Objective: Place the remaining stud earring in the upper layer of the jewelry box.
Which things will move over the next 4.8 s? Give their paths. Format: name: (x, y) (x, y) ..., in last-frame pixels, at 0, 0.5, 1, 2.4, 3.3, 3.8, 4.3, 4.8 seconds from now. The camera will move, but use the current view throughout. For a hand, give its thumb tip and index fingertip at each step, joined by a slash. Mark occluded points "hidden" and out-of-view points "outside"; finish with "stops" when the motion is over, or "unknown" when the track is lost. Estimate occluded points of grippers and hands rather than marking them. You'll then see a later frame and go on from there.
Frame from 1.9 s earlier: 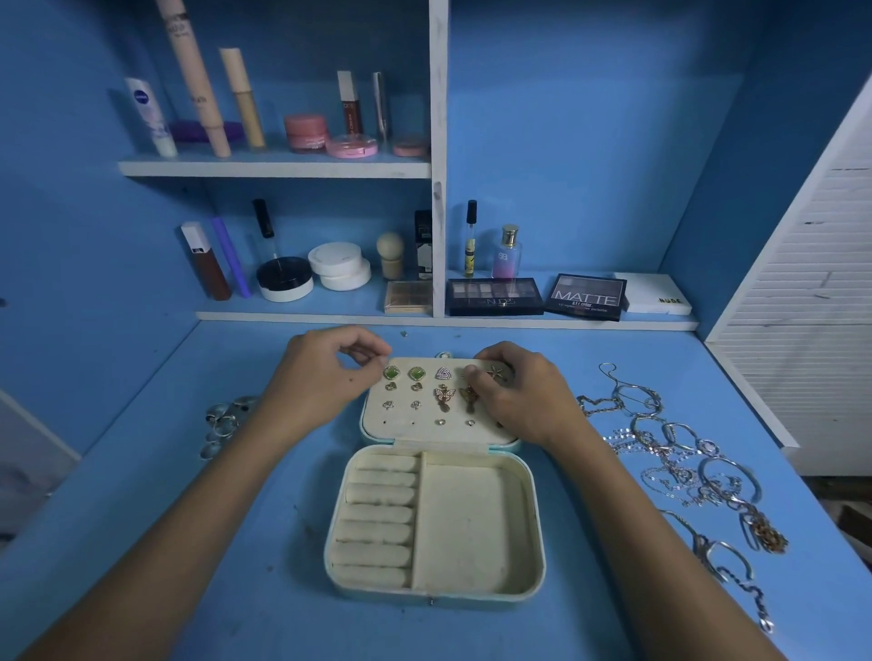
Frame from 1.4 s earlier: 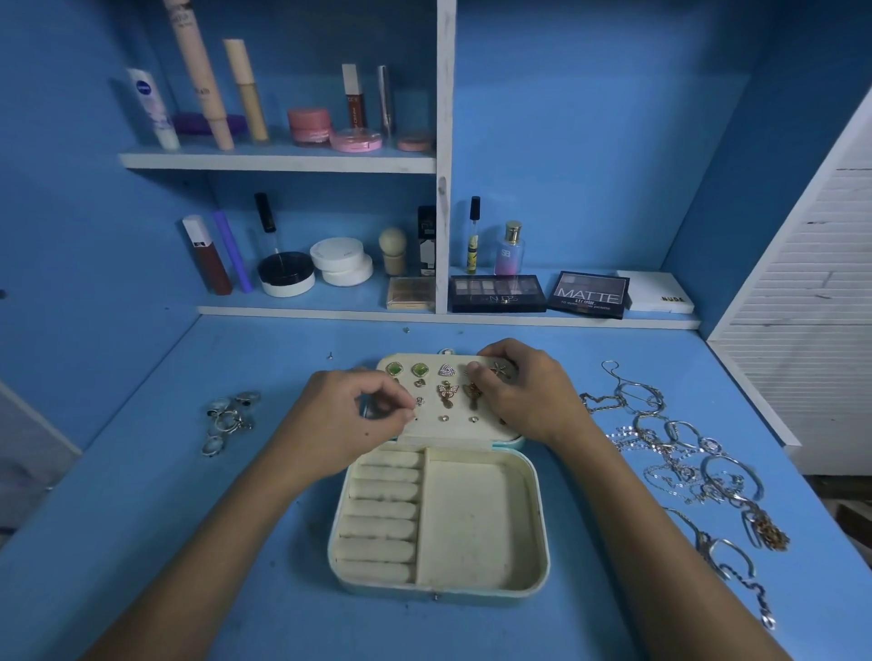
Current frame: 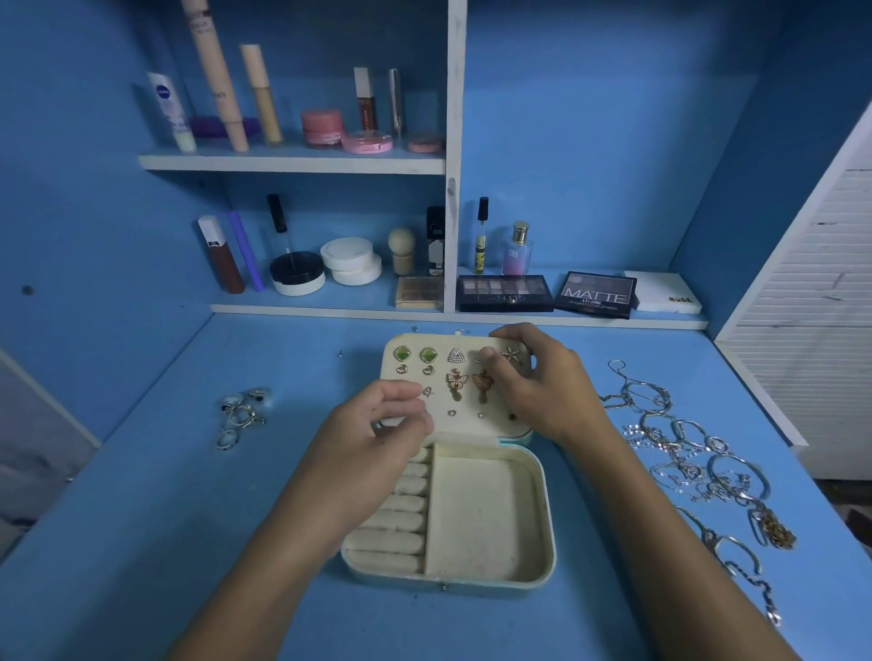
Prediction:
cream earring panel of the jewelry box: (455, 386) (454, 381) (445, 391) (445, 477) stops
left hand: (432, 418)/(434, 392) (447, 418)/(430, 395) (408, 398)/(387, 395) (400, 480)/(376, 413) stops
right hand: (485, 347)/(491, 338) (486, 342)/(492, 330) (498, 346)/(492, 344) (490, 347)/(479, 357) (430, 320)/(404, 316) (430, 321)/(417, 322) (421, 326)/(414, 328) (428, 335)/(407, 340)

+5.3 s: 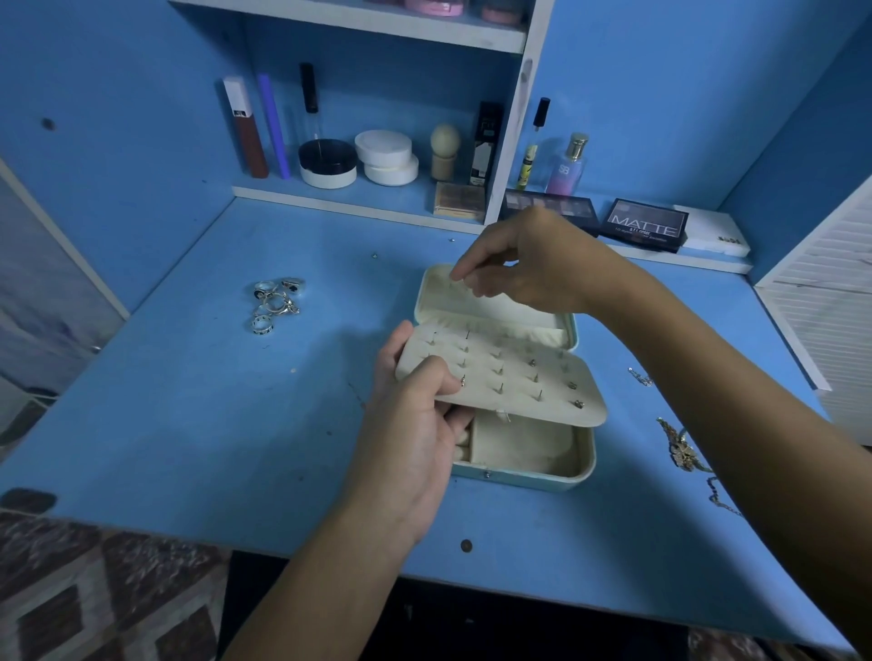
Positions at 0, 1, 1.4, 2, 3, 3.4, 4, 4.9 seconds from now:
cream earring panel of the jewelry box: (500, 373) (500, 374) (500, 375) (500, 375) (505, 367) (517, 310) (506, 287) (494, 306)
tiny earring back: (456, 277) (466, 332) (464, 333) (466, 331) hidden hidden hidden hidden
left hand: (455, 377)/(429, 310) (454, 376)/(428, 309) (454, 378)/(429, 311) (454, 376)/(428, 310) (458, 345)/(442, 319) (436, 292)/(445, 280) (442, 290)/(439, 267) (374, 246)/(372, 241)
right hand: (478, 282)/(457, 283) (475, 324)/(460, 330) (475, 324)/(455, 331) (473, 323)/(459, 328) (497, 296)/(487, 302) (542, 247)/(538, 280) (539, 240)/(529, 248) (511, 266)/(512, 274)

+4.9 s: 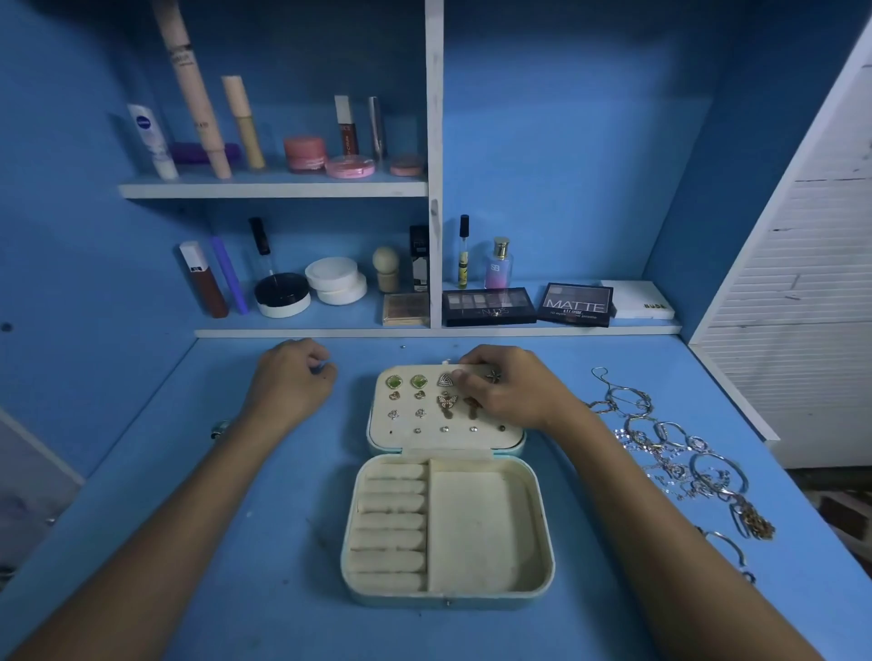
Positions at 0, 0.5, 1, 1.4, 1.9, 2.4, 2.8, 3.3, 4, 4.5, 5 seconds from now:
cream earring panel of the jewelry box: (444, 408) (444, 408) (444, 408) (444, 408) (444, 408) (444, 408) (444, 408) (446, 398) (441, 406) (450, 464) (448, 482)
small stud earring: hidden hidden hidden (364, 389) (388, 427) (391, 431) (391, 429) hidden hidden hidden hidden
left hand: (327, 367)/(326, 361) (324, 370)/(327, 376) (328, 369)/(331, 371) (360, 396)/(364, 385) (383, 428)/(387, 423) (384, 434)/(393, 430) (383, 430)/(397, 424) (382, 439)/(383, 413) (392, 427)/(336, 387) (377, 455)/(340, 418) (385, 501)/(369, 441)
right hand: (454, 368)/(458, 374) (455, 370)/(460, 376) (455, 371)/(460, 376) (456, 370)/(462, 375) (456, 371)/(461, 371) (455, 370)/(459, 371) (456, 367)/(460, 370) (457, 352)/(460, 355) (466, 358)/(459, 363) (481, 485)/(460, 477) (468, 475)/(457, 473)

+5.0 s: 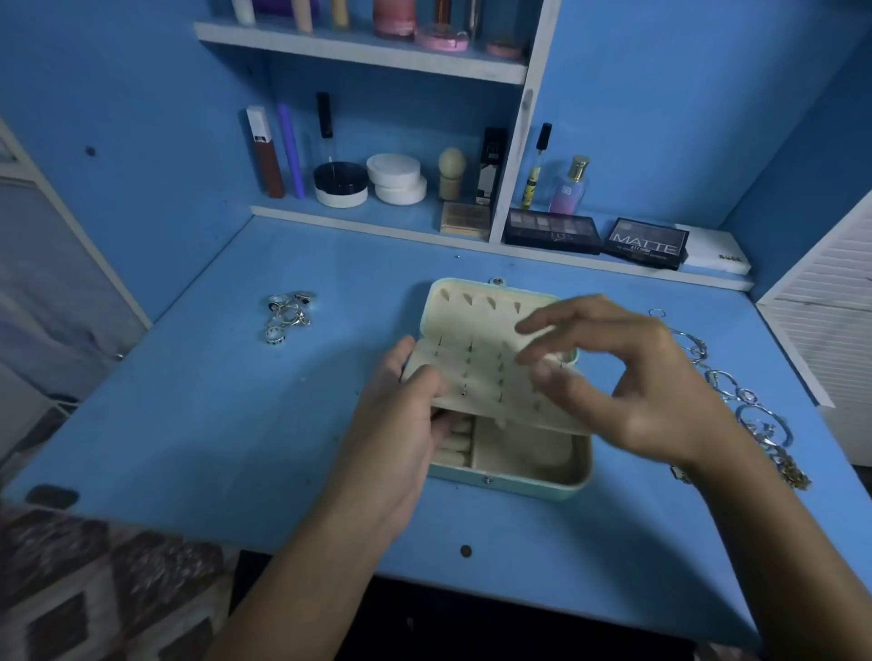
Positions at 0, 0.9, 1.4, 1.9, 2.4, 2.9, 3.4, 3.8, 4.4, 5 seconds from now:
cream earring panel of the jewelry box: (499, 382) (494, 385) (495, 385) (497, 386) (499, 387) (500, 388) (499, 389) (499, 389) (500, 387) (516, 352)
tiny earring back: (458, 256) hidden hidden (445, 254) (443, 313) (438, 336) (436, 342) (435, 340) (436, 341) hidden
left hand: (440, 385)/(426, 332) (446, 392)/(457, 351) (450, 394)/(467, 352) (451, 397)/(426, 328) (453, 393)/(438, 336) (447, 392)/(422, 332) (447, 399)/(424, 329) (450, 396)/(430, 335) (446, 393)/(450, 345) (421, 320)/(440, 324)
right hand: (537, 367)/(521, 366) (462, 253)/(458, 254) (468, 248)/(468, 259) (460, 259)/(447, 255) (457, 312)/(444, 316) (444, 333)/(432, 336) (442, 337)/(429, 340) (438, 334)/(430, 337) (439, 335)/(432, 342) (556, 323)/(551, 329)

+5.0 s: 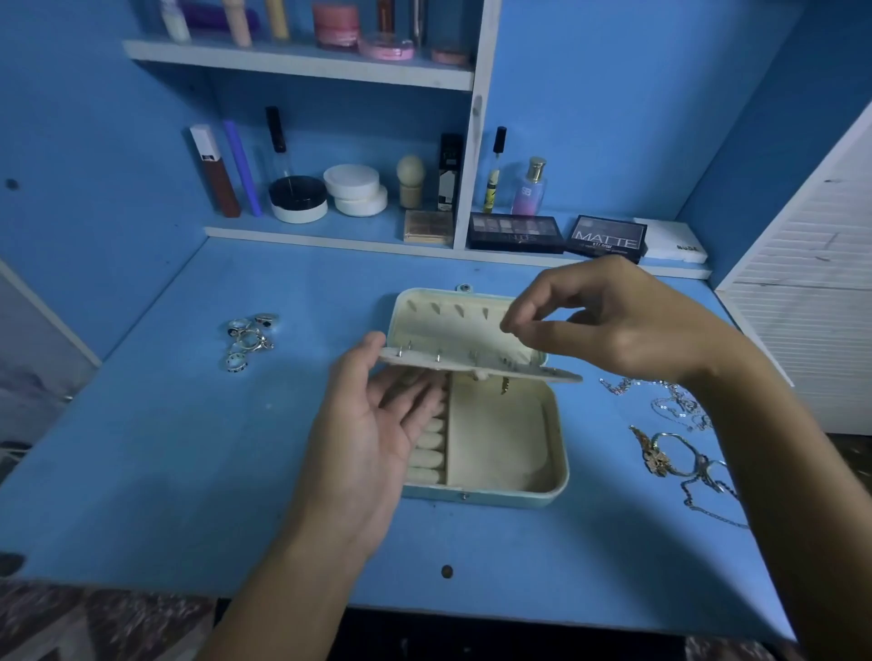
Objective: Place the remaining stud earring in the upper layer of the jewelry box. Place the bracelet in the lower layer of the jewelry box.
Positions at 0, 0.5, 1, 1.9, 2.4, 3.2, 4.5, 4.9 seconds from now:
cream earring panel of the jewelry box: (478, 365) (483, 323) (492, 299) (477, 322) (504, 318) stops
silver bangle bracelet: hidden hidden hidden (654, 339) (654, 339) (654, 339) (642, 331) (649, 304)
silver bangle bracelet: hidden hidden hidden (730, 411) (730, 411) (730, 411) (741, 377) (732, 352)
left hand: (382, 338)/(402, 340) (392, 313)/(400, 301) (396, 287)/(406, 281) (391, 310)/(399, 303) (428, 278)/(438, 281) (644, 319)/(643, 323) (628, 300)/(634, 296) (644, 282)/(649, 292)
right hand: (520, 330)/(515, 336) (554, 324)/(556, 323) (547, 268)/(549, 278) (524, 296)/(518, 299) (563, 292)/(556, 286) (764, 373)/(750, 376) (776, 371)/(741, 350) (756, 337)/(729, 328)

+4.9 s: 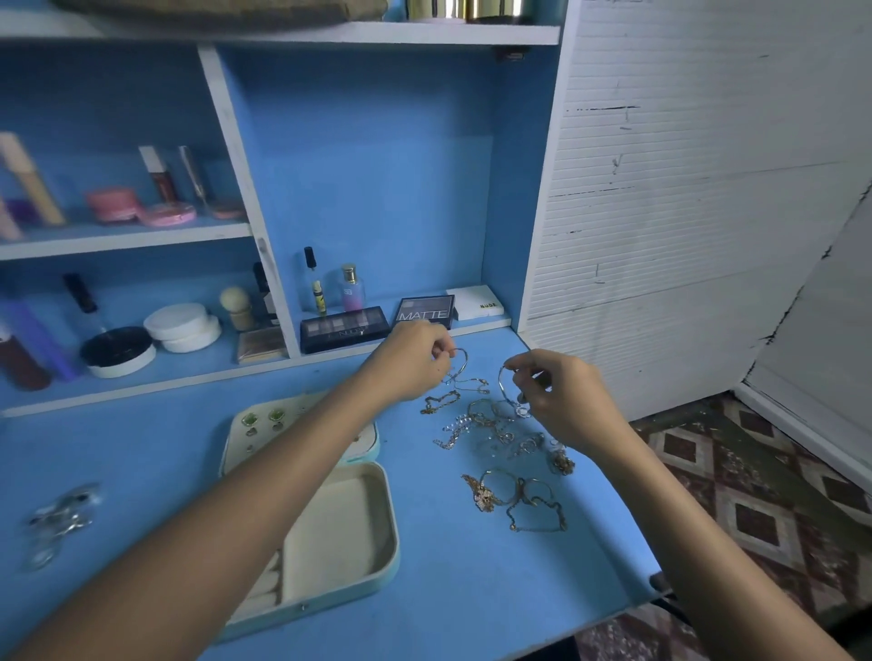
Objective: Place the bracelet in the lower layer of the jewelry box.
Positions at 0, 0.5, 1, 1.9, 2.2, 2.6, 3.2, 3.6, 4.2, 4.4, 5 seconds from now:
silver bangle bracelet: (451, 364) (365, 427) (330, 508) (318, 508) (316, 506) (318, 506) (321, 506) (321, 506) hidden hidden hidden
silver bangle bracelet: (514, 386) (449, 397) (403, 429) (324, 503) (321, 504) (322, 504) (324, 505) (324, 505) hidden hidden hidden
thin silver bracelet: (501, 409) (501, 409) (501, 409) (501, 409) (501, 409) (501, 409) (501, 409) (501, 409) (501, 409) (501, 409) (477, 393)
silver bangle with charm: (499, 487) (499, 487) (499, 487) (499, 487) (499, 487) (499, 487) (499, 487) (499, 487) (499, 487) (498, 485) (504, 428)
left hand: (439, 349)/(448, 355) (360, 416)/(370, 419) (330, 480)/(342, 483) (311, 480)/(311, 470) (301, 484)/(310, 472) (299, 483)/(309, 472) (345, 443)/(340, 443) (443, 405)/(441, 409) (475, 400)/(477, 394) (479, 398)/(483, 392) (463, 378)/(468, 386)
right hand: (524, 370)/(507, 368) (449, 381)/(437, 380) (400, 413)/(386, 413) (350, 469)/(347, 475) (348, 472)/(343, 479) (354, 478)/(335, 490) (409, 432)/(410, 430) (476, 434)/(473, 432) (506, 463)/(507, 468) (508, 461)/(510, 468) (515, 426)/(499, 426)

